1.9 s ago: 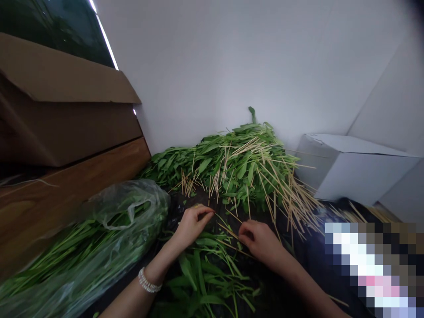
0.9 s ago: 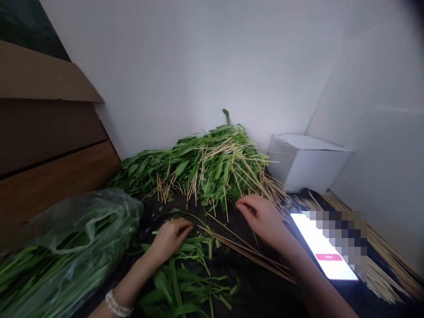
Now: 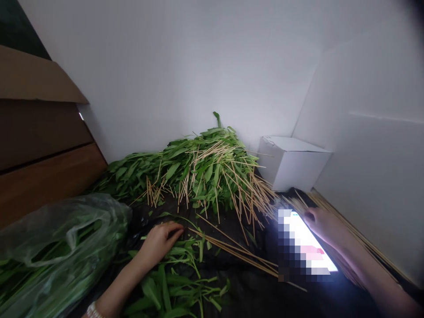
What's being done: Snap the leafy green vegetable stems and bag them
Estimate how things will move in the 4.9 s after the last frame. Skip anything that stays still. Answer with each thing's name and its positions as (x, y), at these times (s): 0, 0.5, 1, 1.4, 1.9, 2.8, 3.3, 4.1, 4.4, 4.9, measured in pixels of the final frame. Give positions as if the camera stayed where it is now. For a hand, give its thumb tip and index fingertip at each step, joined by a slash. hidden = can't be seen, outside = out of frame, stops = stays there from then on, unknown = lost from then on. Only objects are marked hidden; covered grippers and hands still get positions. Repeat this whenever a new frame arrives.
bamboo skewer: hidden hidden hidden hidden hidden (246, 229) (226, 221) (213, 234) stops
leafy green stem: hidden hidden hidden hidden hidden (174, 263) (178, 251) (169, 239) stops
left hand: (183, 230)/(185, 230) (182, 230)/(186, 231) (182, 230)/(185, 231) (182, 230)/(186, 230) (182, 231)/(186, 231) (194, 264)/(196, 260) (190, 241)/(192, 239) (175, 220)/(179, 217) stops
right hand: (305, 216)/(306, 220) (312, 219)/(313, 223) (335, 203)/(336, 204) (322, 211)/(320, 215) (316, 212)/(318, 220) (236, 234)/(229, 238) (210, 215)/(205, 208) (206, 232)/(194, 222) stops

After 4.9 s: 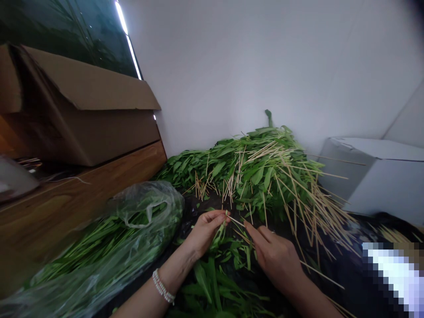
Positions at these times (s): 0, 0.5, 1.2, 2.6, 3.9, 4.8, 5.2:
bamboo skewer: (268, 242) (268, 242) (269, 246) (270, 250) (269, 249) (265, 251) (277, 242)
leafy green stem: (221, 233) (221, 233) (223, 230) (238, 238) (238, 236) (234, 244) (247, 229)
leafy green stem: hidden hidden hidden (219, 239) (216, 226) (228, 242) (244, 227)
left hand: (229, 216)/(230, 214) (228, 216)/(230, 215) (228, 216)/(230, 212) (235, 241)/(237, 240) (228, 216)/(229, 212) (239, 232)/(240, 230) (234, 239)/(250, 227)
right hand: (258, 237)/(245, 224) (258, 237)/(245, 224) (256, 237)/(245, 226) (253, 236)/(245, 233) (252, 237)/(244, 233) (249, 240)/(240, 239) (262, 228)/(255, 228)

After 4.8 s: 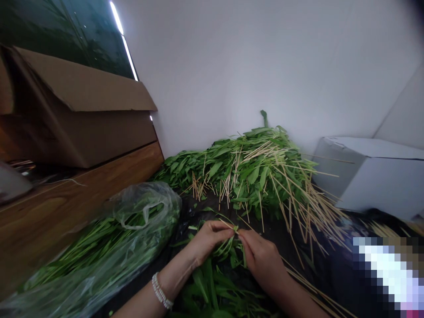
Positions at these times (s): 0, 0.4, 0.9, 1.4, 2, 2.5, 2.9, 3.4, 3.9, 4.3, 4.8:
bamboo skewer: (260, 249) (272, 239) (267, 243) (266, 244) (263, 245) stops
leafy green stem: (230, 243) (243, 228) (239, 232) (237, 233) (236, 236) (236, 236) (236, 235) (236, 236) (235, 238) stops
leafy green stem: (225, 241) (240, 226) (236, 230) (235, 231) (233, 234) (234, 234) (234, 234) (233, 234) (232, 236) stops
leafy green stem: hidden hidden (212, 232) (211, 226) (213, 223) (213, 222) (213, 222) (214, 223) (215, 224) (215, 225) (227, 237)
left hand: (235, 231)/(236, 229) (230, 238)/(246, 226) (234, 236)/(242, 235) (226, 223)/(230, 221) (224, 216)/(226, 211) (223, 217)/(227, 212) (222, 214)/(225, 211) (223, 216)/(226, 212) (224, 217)/(226, 214) (226, 218)/(225, 213) (235, 230)/(235, 229)
right hand: (245, 238)/(236, 238) (257, 226)/(251, 226) (252, 231)/(245, 229) (251, 231)/(244, 230) (249, 233)/(241, 231) (249, 234)/(241, 231) (249, 234)/(241, 231) (249, 234)/(241, 232) (248, 235)/(240, 231) (247, 236)/(239, 234) (245, 237)/(236, 235)

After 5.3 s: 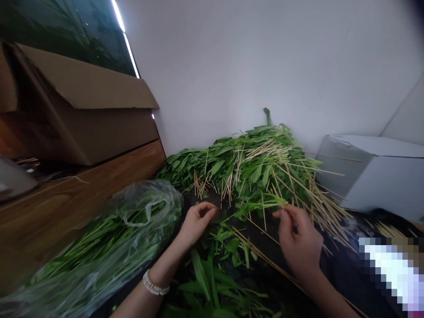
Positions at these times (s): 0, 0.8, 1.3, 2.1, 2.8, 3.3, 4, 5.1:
bamboo skewer: (295, 225) (284, 230) (284, 230) (280, 231) (270, 239) (270, 239) (267, 243) (266, 244)
leafy green stem: (265, 206) (252, 213) (253, 213) (249, 216) (240, 229) (240, 229) hidden hidden
leafy green stem: (262, 205) (250, 211) (250, 212) (247, 215) hidden hidden hidden hidden
leafy green stem: (258, 204) (247, 210) (247, 210) (245, 214) hidden hidden hidden hidden
leafy green stem: hidden (218, 208) (205, 209) (210, 206) (216, 211) (216, 211) (220, 221) (221, 223)
left hand: (217, 209)/(218, 211) (214, 210)/(219, 201) (200, 205)/(209, 191) (213, 206)/(212, 202) (211, 203)/(210, 202) (209, 203)/(209, 199) (223, 212)/(224, 210) (224, 213)/(227, 212)
right hand: (283, 212)/(281, 208) (270, 219)/(265, 214) (270, 220)/(265, 215) (264, 223)/(259, 217) (255, 230)/(248, 224) (254, 231)/(248, 224) (251, 234)/(243, 226) (251, 235)/(241, 228)

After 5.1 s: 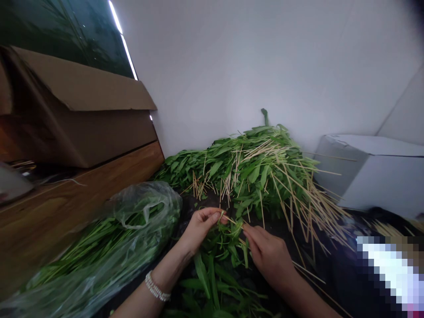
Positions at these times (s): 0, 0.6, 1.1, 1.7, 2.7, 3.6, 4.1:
bamboo skewer: (264, 244) (264, 245) (264, 246) (263, 247) (274, 234) (264, 245) (264, 245)
leafy green stem: (219, 224) (220, 224) (221, 225) (224, 228) (241, 216) (230, 229) (230, 229)
leafy green stem: hidden hidden hidden hidden (217, 243) (218, 227) (219, 228)
left hand: (222, 214)/(225, 213) (224, 215)/(225, 214) (225, 216)/(226, 216) (229, 221)/(229, 222) (220, 248)/(228, 247) (222, 216)/(222, 214) (224, 217)/(222, 216)
right hand: (249, 235)/(240, 228) (249, 236)/(239, 229) (249, 236)/(239, 231) (247, 237)/(238, 232) (259, 224)/(254, 217) (248, 235)/(239, 229) (247, 236)/(239, 229)

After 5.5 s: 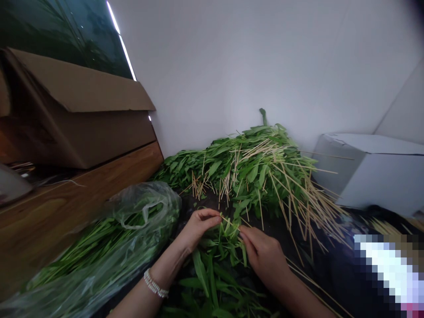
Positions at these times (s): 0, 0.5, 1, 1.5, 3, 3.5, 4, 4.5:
bamboo skewer: (261, 246) (260, 246) (274, 234) (274, 234) (269, 238) (265, 240) stops
leafy green stem: (229, 230) (229, 231) (242, 216) (241, 217) (237, 222) (232, 225) stops
leafy green stem: (221, 228) (224, 230) (239, 214) (238, 216) (234, 220) (230, 223) stops
leafy green stem: hidden hidden hidden (241, 297) (210, 218) (216, 220) (218, 224) (218, 225)
left hand: (224, 219)/(221, 217) (227, 224)/(225, 223) (235, 249)/(231, 245) outside/(268, 302) (210, 206)/(211, 204) (219, 212)/(218, 205) (223, 217)/(223, 213) (223, 215)/(224, 214)
right hand: (245, 236)/(236, 231) (244, 237)/(234, 232) (259, 222)/(253, 215) (257, 223)/(251, 216) (252, 228)/(245, 221) (249, 232)/(241, 224) (247, 233)/(239, 226) (247, 234)/(239, 226)

